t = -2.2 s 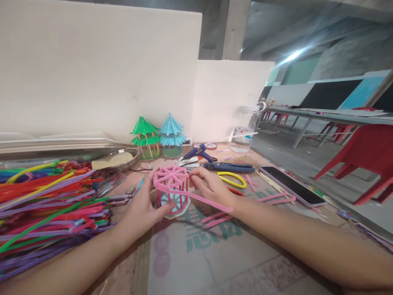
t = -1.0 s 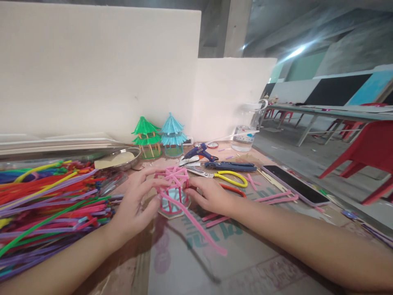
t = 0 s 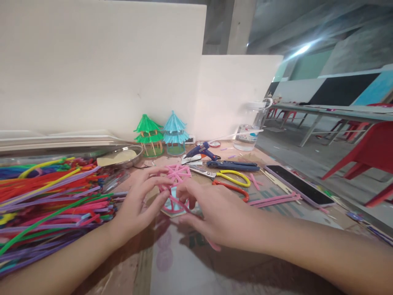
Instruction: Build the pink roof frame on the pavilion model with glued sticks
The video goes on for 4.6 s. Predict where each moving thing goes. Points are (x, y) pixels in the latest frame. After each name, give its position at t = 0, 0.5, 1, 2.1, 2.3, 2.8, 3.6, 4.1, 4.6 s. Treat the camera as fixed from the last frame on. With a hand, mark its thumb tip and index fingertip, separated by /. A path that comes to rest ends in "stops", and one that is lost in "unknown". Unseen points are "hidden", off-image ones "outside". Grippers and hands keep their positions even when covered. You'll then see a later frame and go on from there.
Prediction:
left hand: (165, 190)/(173, 184) (168, 195)/(175, 181) (180, 199)/(163, 159) (177, 200)/(166, 161) (174, 197)/(164, 162) (166, 188)/(173, 184) (168, 187)/(174, 187) (166, 186)/(171, 188) (162, 189)/(169, 192)
right hand: (180, 215)/(177, 201) (181, 210)/(176, 203) (185, 196)/(172, 188) (188, 182)/(180, 182) (188, 183)/(180, 182) (186, 185)/(178, 182) (187, 183)/(179, 182) (201, 158)/(199, 161) (199, 172)/(203, 181)

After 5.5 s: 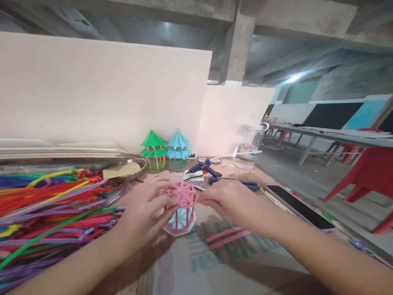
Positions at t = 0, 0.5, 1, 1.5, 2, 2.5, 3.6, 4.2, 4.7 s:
blue hot glue gun: (203, 166) (203, 166) (201, 166) (233, 186) (228, 208) (231, 219) (226, 217) stops
right hand: (205, 200)/(196, 206) (215, 176)/(215, 176) (202, 171)/(204, 169) (222, 191)/(217, 189) (215, 214)/(221, 212) (218, 226)/(221, 222) (210, 223)/(221, 222) stops

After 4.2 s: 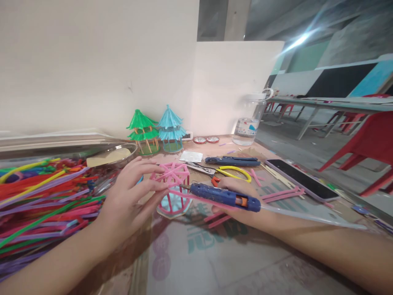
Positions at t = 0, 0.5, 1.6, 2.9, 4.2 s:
blue hot glue gun: (223, 197) (223, 196) (235, 159) (200, 145) (201, 145)
right hand: (206, 202)/(217, 201) (206, 202)/(218, 200) (222, 166)/(226, 180) (208, 149)/(213, 150) (186, 189)/(193, 196)

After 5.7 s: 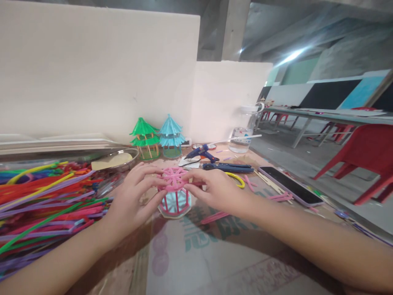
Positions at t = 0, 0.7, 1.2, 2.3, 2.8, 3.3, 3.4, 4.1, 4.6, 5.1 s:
pink pavilion model: (175, 192) (175, 193) (174, 192) (173, 192) (173, 192) (173, 192) (172, 192) (168, 191) stops
left hand: (163, 188)/(168, 185) (162, 191)/(170, 189) (162, 186)/(169, 187) (163, 187)/(171, 186) (163, 187)/(170, 187) (164, 187)/(170, 185) (165, 188)/(166, 173) (174, 203)/(170, 175) (174, 199)/(171, 178) (172, 201)/(167, 177)
right hand: (184, 187)/(180, 183) (182, 194)/(172, 185) (185, 180)/(188, 182) (183, 188)/(175, 185) (184, 187)/(177, 186) (183, 187)/(176, 185) (184, 186)/(177, 183) (185, 188)/(178, 188) (182, 196)/(179, 184) (182, 192)/(176, 188)

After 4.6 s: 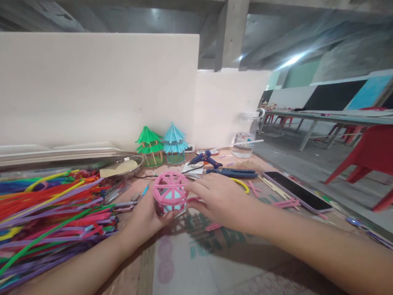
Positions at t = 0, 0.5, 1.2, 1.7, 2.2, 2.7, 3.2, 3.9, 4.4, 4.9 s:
pink pavilion model: (171, 193) (172, 194) (169, 197) (167, 196) (169, 199) (173, 196) (176, 196) (179, 194) stops
left hand: (179, 205)/(176, 184) (177, 207)/(172, 183) (177, 208)/(174, 184) (176, 206)/(173, 183) (178, 204)/(173, 182) (176, 208)/(171, 182) (178, 206)/(174, 181) (165, 191)/(175, 189) (175, 203)/(172, 176) (175, 205)/(170, 173)
right hand: (186, 202)/(183, 190) (187, 198)/(181, 194) (193, 209)/(179, 212) (187, 207)/(182, 202) (190, 214)/(194, 211) (188, 190)/(186, 191) (191, 187)/(186, 186) (190, 191)/(184, 191) (188, 193)/(184, 193) (188, 195)/(183, 191)

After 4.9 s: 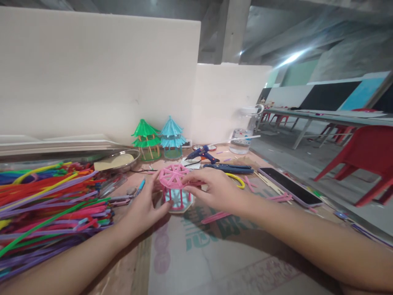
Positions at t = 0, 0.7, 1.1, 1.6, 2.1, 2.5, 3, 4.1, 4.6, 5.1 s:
pink pavilion model: (176, 188) (174, 189) (174, 191) (171, 192) (167, 192) (166, 190) hidden (166, 190) stops
blue hot glue gun: (199, 152) (199, 152) (199, 152) (200, 153) (212, 157) (209, 166) (202, 148) (193, 154) (193, 154) hidden
left hand: (171, 199)/(167, 168) (168, 201)/(170, 173) (168, 199)/(172, 175) (170, 193)/(173, 177) (161, 184)/(167, 178) (161, 184)/(167, 181) unknown
right hand: (184, 189)/(179, 185) (211, 157)/(212, 161) (206, 161)/(208, 152) (201, 155)/(202, 153) (207, 164)/(204, 166) (204, 171)/(204, 172) (201, 153)/(199, 156) (197, 160)/(198, 156) (198, 161)/(199, 157) unknown

